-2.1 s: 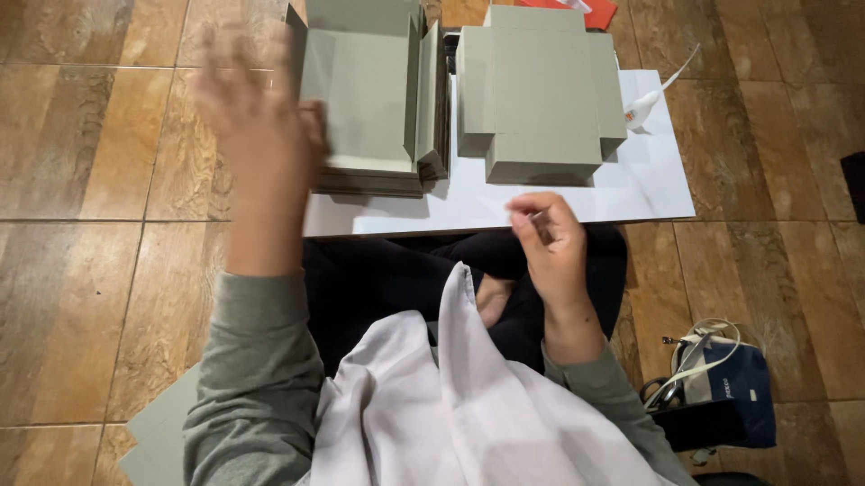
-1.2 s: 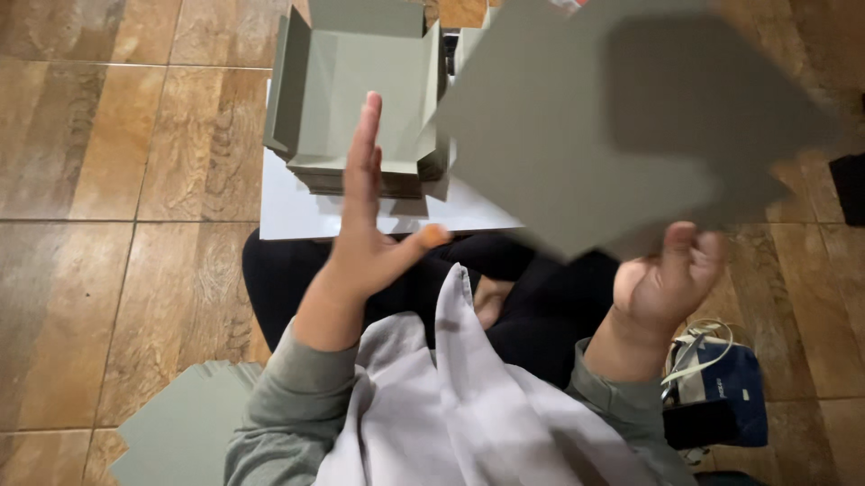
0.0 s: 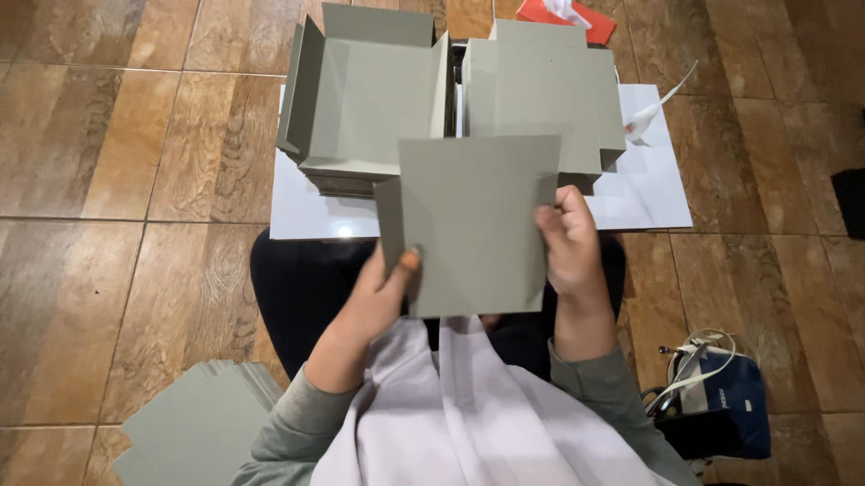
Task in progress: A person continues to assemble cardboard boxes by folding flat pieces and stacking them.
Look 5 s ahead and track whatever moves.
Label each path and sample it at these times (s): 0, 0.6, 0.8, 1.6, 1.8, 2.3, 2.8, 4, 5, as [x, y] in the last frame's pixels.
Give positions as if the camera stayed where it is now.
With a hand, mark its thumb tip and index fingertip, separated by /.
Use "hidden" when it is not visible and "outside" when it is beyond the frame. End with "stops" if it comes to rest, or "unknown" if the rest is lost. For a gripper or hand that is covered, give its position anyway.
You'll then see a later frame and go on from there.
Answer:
grey cardboard box blank: [473, 225] [466, 237] [466, 244] [454, 196] [445, 190] [456, 156] [462, 215] [430, 205] [353, 80]
left hand: [413, 252]/[416, 225] [414, 220]/[415, 207] [425, 229]/[418, 219] [420, 230]/[410, 226] [432, 249]/[393, 206] [424, 258]/[402, 214] [410, 244]/[415, 227] [392, 203]/[391, 196] [251, 87]/[227, 35]
right hand: [546, 204]/[542, 203] [511, 223]/[527, 225] [524, 222]/[533, 229] [496, 236]/[512, 210] [513, 227]/[523, 185] [545, 240]/[526, 182] [521, 223]/[526, 190] [468, 235]/[468, 207] [541, 213]/[522, 190]

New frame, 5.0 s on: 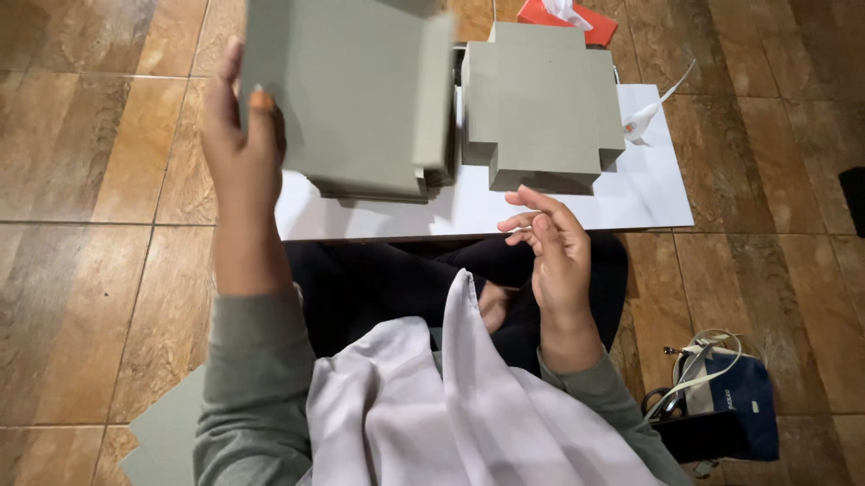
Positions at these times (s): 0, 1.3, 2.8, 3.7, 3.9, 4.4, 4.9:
grey cardboard box blank: [543, 97] [533, 126] [443, 216] [434, 194] [425, 187] [433, 151] [445, 207]
left hand: [256, 96]/[233, 45] [358, 207]/[314, 149] [379, 219]/[401, 213] [425, 245]/[390, 209] [424, 226]/[383, 200] [406, 259]/[400, 213] [392, 231]/[374, 183]
right hand: [540, 215]/[522, 193] [639, 209]/[643, 217] [511, 208]/[508, 184] [508, 209]/[511, 208] [494, 213]/[510, 194] [621, 177]/[549, 155] [523, 214]/[529, 177]

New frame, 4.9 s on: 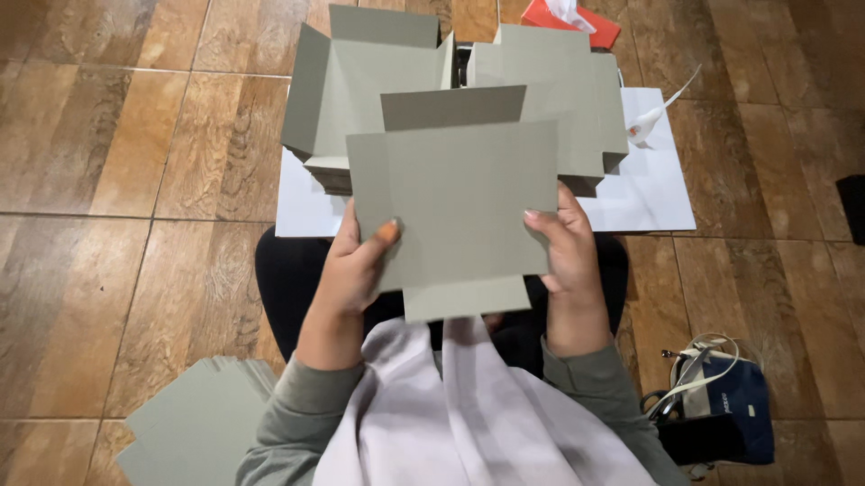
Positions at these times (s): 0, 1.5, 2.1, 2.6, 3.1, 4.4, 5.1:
grey cardboard box blank: [456, 203] [455, 179] [352, 76] [381, 97] [375, 97] [382, 89] [382, 89]
grey cardboard box blank: [557, 88] [557, 88] [557, 88] [557, 88] [546, 96] [447, 204] [442, 221]
left hand: [397, 228]/[379, 180] [451, 249]/[404, 194] [268, 74]/[260, 39] [316, 109]/[295, 54] [293, 102]/[286, 69] [371, 224]/[371, 190] [379, 202]/[376, 217]
right hand: [528, 214]/[535, 177] [477, 224]/[491, 195] [548, 211]/[558, 170] [570, 192]/[579, 173] [551, 185]/[556, 152] [530, 222]/[520, 203] [561, 239]/[503, 233]

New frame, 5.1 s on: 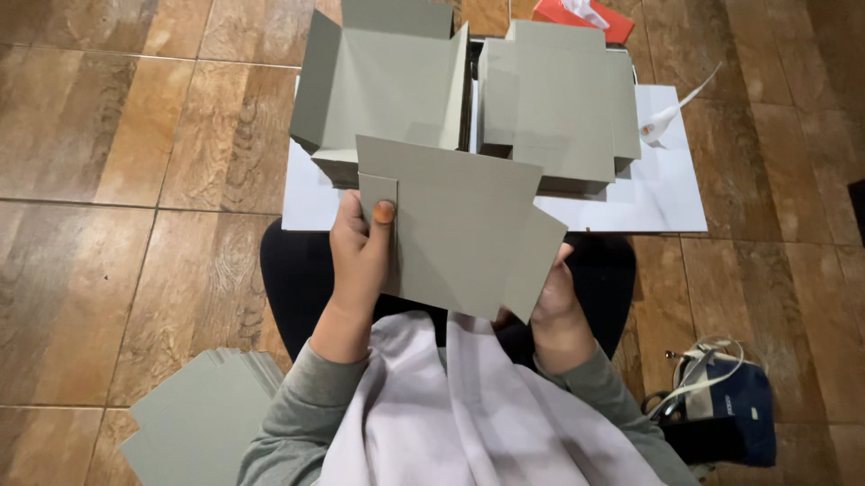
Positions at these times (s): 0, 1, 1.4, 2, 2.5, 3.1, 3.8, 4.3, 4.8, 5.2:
grey cardboard box blank: [456, 227] [484, 215] [455, 192] [497, 179] [453, 242] [463, 260] [452, 211] [376, 104] [374, 82] [385, 81]
left hand: [384, 198]/[380, 212] [436, 226]/[434, 227] [425, 228]/[410, 227] [427, 278]/[417, 210] [383, 229]/[410, 233] [430, 233]/[423, 214] [416, 223]/[409, 227] [315, 177]/[337, 208] [306, 81]/[303, 63] [360, 113]/[332, 39]
right hand: [570, 239]/[511, 233] [554, 189]/[542, 192] [512, 224]/[515, 224] [626, 193]/[595, 181] [518, 239]/[519, 205] [486, 235]/[491, 215] [466, 248]/[481, 220] [565, 230]/[560, 186] [549, 223]/[539, 216] [556, 214]/[553, 207]

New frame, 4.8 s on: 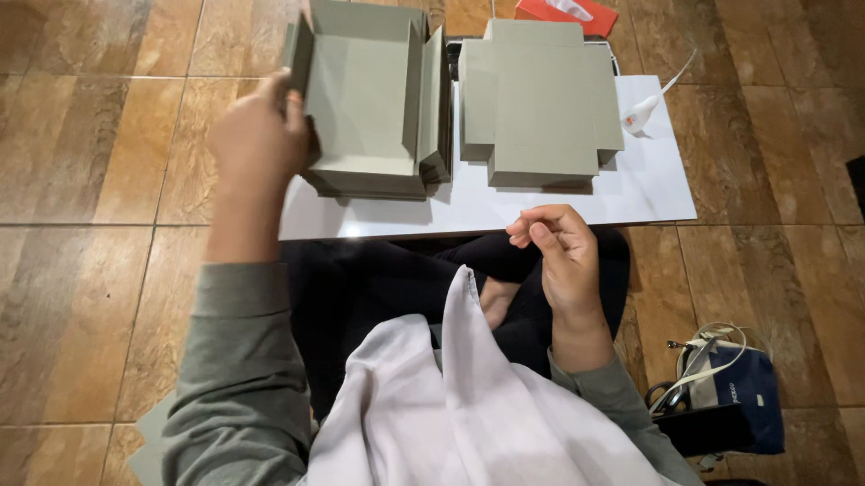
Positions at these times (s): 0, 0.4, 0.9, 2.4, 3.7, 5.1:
grey cardboard box blank: [539, 94] [539, 94] [543, 93] [449, 232] [452, 195] [444, 188]
left hand: [292, 95]/[289, 77] [345, 123]/[311, 54] [428, 127]/[362, 58] [373, 226]/[407, 219] [422, 230]/[406, 220] [381, 216]/[383, 186]
right hand: [535, 222]/[526, 216] [544, 213]/[540, 207] [527, 183]/[541, 145] [514, 217]/[509, 219] [499, 210]/[500, 192] [526, 201]/[528, 170]

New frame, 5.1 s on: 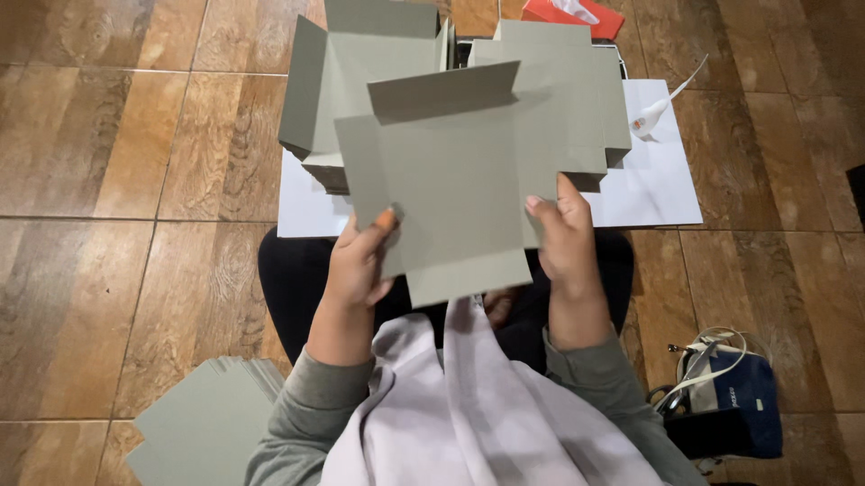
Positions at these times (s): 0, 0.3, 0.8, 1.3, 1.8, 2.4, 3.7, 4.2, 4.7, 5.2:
grey cardboard box blank: [450, 186] [441, 177] [457, 241] [451, 209] [452, 154] [377, 83] stops
grey cardboard box blank: [561, 92] [561, 92] [561, 92] [561, 92] [561, 92] [561, 92] [491, 184] [464, 190] [466, 228] [455, 236]
left hand: [385, 213]/[388, 183] [356, 218]/[371, 174] [426, 222]/[421, 209] [418, 230]/[420, 210] [363, 208]/[353, 162] [298, 89]/[289, 51] [395, 268]/[381, 209] [377, 230]/[381, 189] [416, 238]/[409, 231] [408, 212]/[414, 200]
right hand: [532, 201]/[534, 170] [552, 197]/[511, 161] [504, 194]/[499, 178] [503, 219]/[514, 189] [495, 251]/[567, 167] [529, 224]/[555, 181] [591, 189]/[592, 174] [575, 190]/[531, 165] [507, 205]/[513, 182] [516, 198]/[509, 181]

